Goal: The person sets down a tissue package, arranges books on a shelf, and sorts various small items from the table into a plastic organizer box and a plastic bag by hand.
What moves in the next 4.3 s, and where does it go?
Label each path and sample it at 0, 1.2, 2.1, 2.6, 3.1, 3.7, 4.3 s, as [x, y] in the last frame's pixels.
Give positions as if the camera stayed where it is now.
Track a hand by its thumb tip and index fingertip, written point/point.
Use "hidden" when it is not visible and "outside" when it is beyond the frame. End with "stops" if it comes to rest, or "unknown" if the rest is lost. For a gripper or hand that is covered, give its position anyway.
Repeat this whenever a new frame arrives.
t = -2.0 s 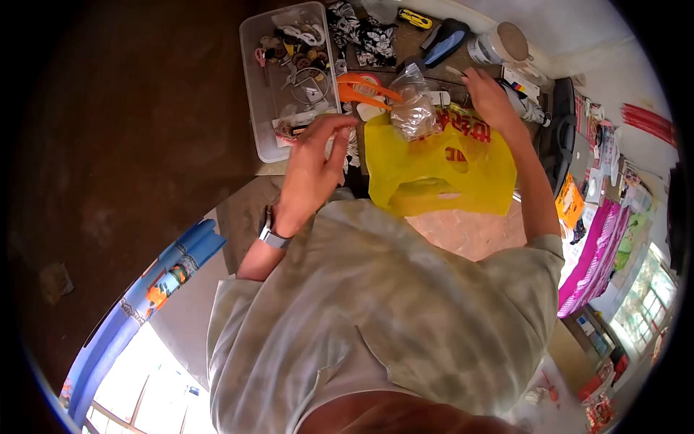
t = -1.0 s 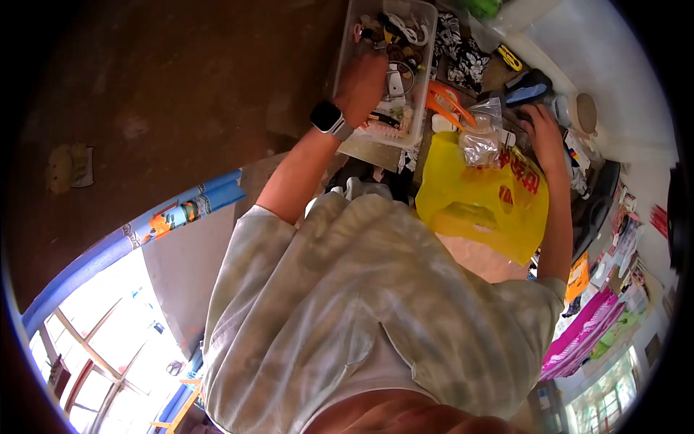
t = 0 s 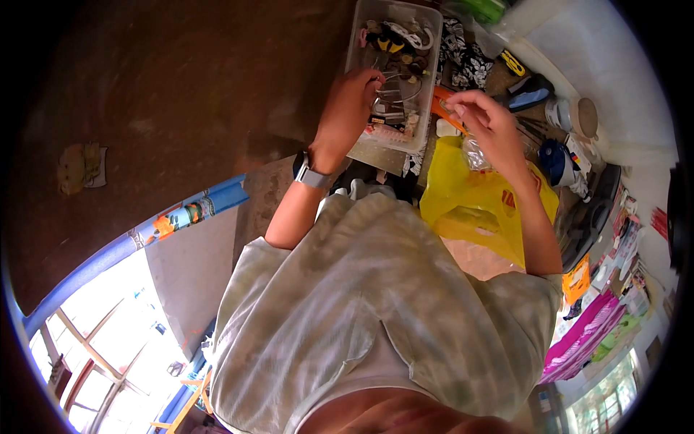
white metal hook rack with ring: [390, 98] [497, 149] [542, 152] hidden hidden [543, 159] [543, 159]
yellow-handled scissors: [386, 50] [386, 50] [386, 50] [393, 48] [392, 41] [369, 49] [343, 96]
coiled white cable: [412, 35] [412, 35] [412, 35] [412, 35] [415, 27] [415, 64] [385, 99]
left hand: [377, 82]/[381, 76] [476, 158]/[496, 145] [383, 100]/[383, 94] [383, 62]/[376, 45] [383, 47]/[384, 38] [375, 55]/[375, 47] [345, 100]/[351, 93]
right hand: [458, 109]/[451, 101] [508, 133]/[500, 120] [553, 163]/[553, 146] [429, 27]/[425, 14] [438, 30]/[435, 18] [445, 57]/[439, 45] [380, 36]/[379, 35]

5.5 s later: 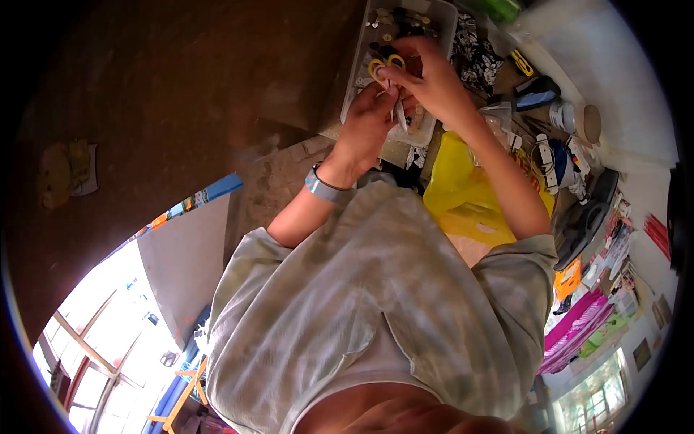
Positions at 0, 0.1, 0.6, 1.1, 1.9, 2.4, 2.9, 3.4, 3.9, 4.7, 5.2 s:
yellow-handled scissors: [389, 82] [385, 80] [373, 102] [374, 95] [376, 94] [375, 95] [375, 94] [377, 93] [381, 94] [393, 64] [389, 61]
small pink scissors: [388, 85] [385, 83] [376, 108] [375, 99] [376, 97] [376, 98] [376, 98] [377, 97] [380, 97] [394, 68] [391, 59]
coiled white cable: [395, 90] [395, 90] [395, 90] [395, 90] [377, 41] [397, 24] stops
bunch of dark buttons: [406, 24] [406, 24] [406, 24] [402, 33] [404, 18] [422, 72] hidden hidden hidden [426, 52] [429, 48]
left hand: [393, 87]/[404, 82] [389, 86]/[395, 76] [380, 108]/[391, 98] [380, 100]/[391, 96] [381, 99]/[391, 95] [381, 101]/[392, 96] [380, 99]/[390, 95] [380, 99]/[391, 93] [384, 99]/[394, 93] [403, 68]/[402, 61] [400, 60]/[402, 62]
right hand: [390, 60]/[398, 49] [388, 81]/[392, 75] [400, 61]/[400, 72] [399, 36]/[389, 36] [380, 59]/[380, 55] [402, 56]/[397, 60] [419, 52]/[423, 46] [425, 71]/[425, 69] [432, 68]/[428, 61] [447, 54]/[437, 42] [579, 81]/[574, 75]

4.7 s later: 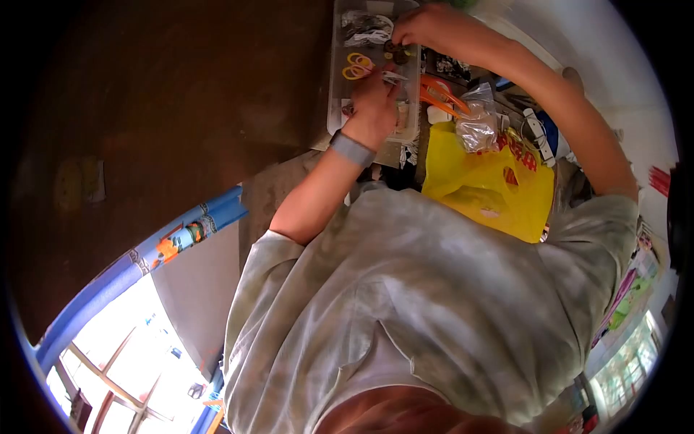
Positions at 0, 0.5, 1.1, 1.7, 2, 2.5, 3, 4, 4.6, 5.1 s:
small pink scissors: [370, 73] [368, 66] [365, 64] [370, 59] stops
clear plastic packet with beige disc: [477, 122] [477, 122] [477, 122] [477, 122] [477, 122] [477, 122] [475, 93] [489, 83] [390, 23] [380, 76]
left hand: [378, 71]/[377, 65] [375, 64]/[379, 66] [371, 68]/[372, 67] [366, 63]/[373, 64] [360, 87]/[374, 87] [479, 157]/[485, 146] [508, 131]/[512, 120] [379, 65]/[380, 56] [361, 80]/[369, 66] [361, 104]/[365, 102]
right hand: [415, 48]/[403, 38] [546, 43]/[539, 38] [513, 104]/[511, 90] [517, 109]/[513, 95] [517, 109]/[512, 98] [538, 123]/[539, 109] [535, 137]/[536, 128] [507, 87]/[504, 78] [405, 20]/[385, 6] [379, 60]/[372, 53]

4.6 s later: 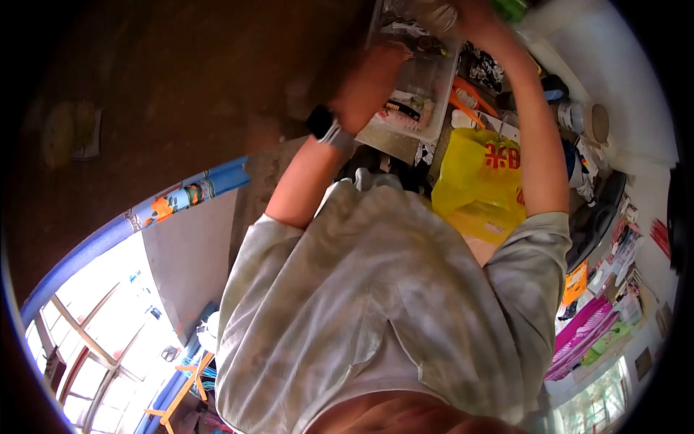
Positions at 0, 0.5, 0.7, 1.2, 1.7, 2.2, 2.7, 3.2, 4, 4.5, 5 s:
clear plastic packet with beige disc: [432, 18] [410, 69] [415, 83] [421, 83] [416, 80] [406, 76] stops
orange plastic tongs: [471, 102] [471, 102] [471, 102] [471, 102] [471, 102] [476, 102] [453, 91] [475, 78] [400, 100] [379, 68] [374, 60]
left hand: [394, 69]/[405, 57] [388, 93]/[392, 92] [398, 64]/[407, 59] [410, 96]/[428, 82] [411, 96]/[421, 70] [477, 112]/[483, 104] [394, 86]/[398, 79] [411, 90]/[415, 84] [392, 113]/[381, 96] [372, 96]/[372, 90] [362, 98]/[367, 88]
right hand: [449, 19]/[431, 1] [414, 53]/[408, 45] [411, 54]/[409, 54] [459, 116]/[458, 106] [510, 107]/[515, 89] [495, 119]/[502, 103] [463, 104]/[464, 84] [485, 99]/[485, 79] [421, 96]/[401, 84] [397, 56]/[379, 52] [396, 46]/[389, 41]

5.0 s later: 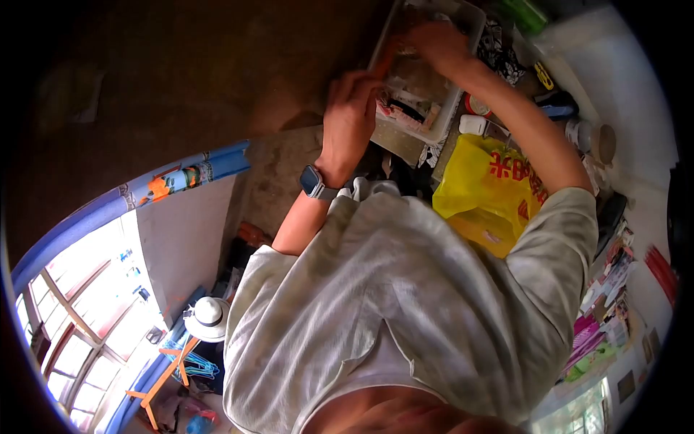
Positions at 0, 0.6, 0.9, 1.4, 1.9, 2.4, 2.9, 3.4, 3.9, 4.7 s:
white metal hook rack: [498, 130] [498, 130] [498, 130] [498, 130] [498, 130] [498, 130] [498, 130] [498, 130] [509, 139] [529, 141]
small white case: [473, 125] [473, 125] [473, 125] [473, 125] [470, 89] [465, 51] [455, 11] [463, 30] stops
left hand: [373, 93]/[379, 84] [370, 85]/[372, 76] [373, 88]/[375, 78] [430, 110]/[438, 103] [474, 126]/[488, 114] [478, 134]/[492, 119] [458, 14]/[453, 7] [463, 26]/[451, 21] [508, 159]/[512, 153] [545, 142]/[543, 141]
right hand: [412, 45]/[405, 40] [405, 58]/[394, 49] [402, 73]/[392, 68] [523, 92]/[522, 85] [578, 167]/[579, 162] [543, 155]/[544, 147] [535, 131]/[534, 122] [544, 157]/[545, 148] [565, 183]/[570, 179] [561, 186]/[562, 192]

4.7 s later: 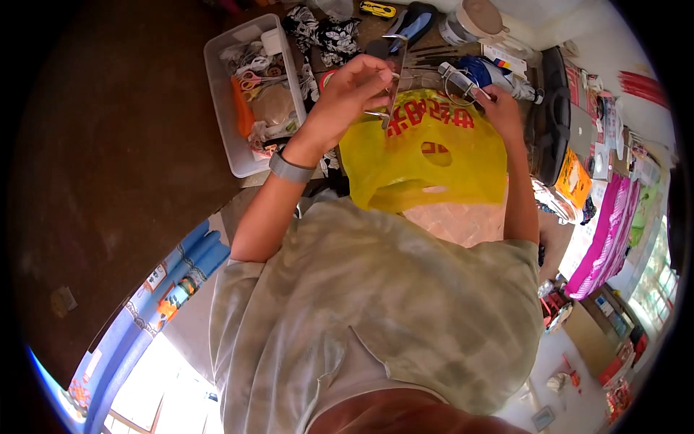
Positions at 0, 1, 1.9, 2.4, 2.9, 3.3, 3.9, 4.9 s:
white metal hook rack with ring: [464, 85] [365, 91] [261, 107] [280, 91] [285, 88] [280, 89] [284, 110] [284, 110]
white metal hook rack: [395, 81] [324, 106] [276, 137] [288, 105] [294, 103] [290, 102] [287, 125] [287, 125]
red tape roll: [329, 80] [329, 80] [329, 80] [329, 80] [329, 80] [330, 86] hidden [243, 59]
left hand: [387, 75]/[389, 74] [289, 105]/[323, 88] [259, 138]/[267, 119] [259, 96]/[248, 77] [288, 104]/[260, 82] [285, 109]/[261, 90] [252, 98]/[230, 76] [303, 82]/[302, 67]
right hand: [475, 90]/[484, 94] [380, 80]/[369, 75] [244, 114]/[238, 88] [264, 71]/[251, 67] [255, 67]/[246, 62] [334, 93]/[320, 71] [235, 73]/[235, 53] [419, 83]/[418, 75]

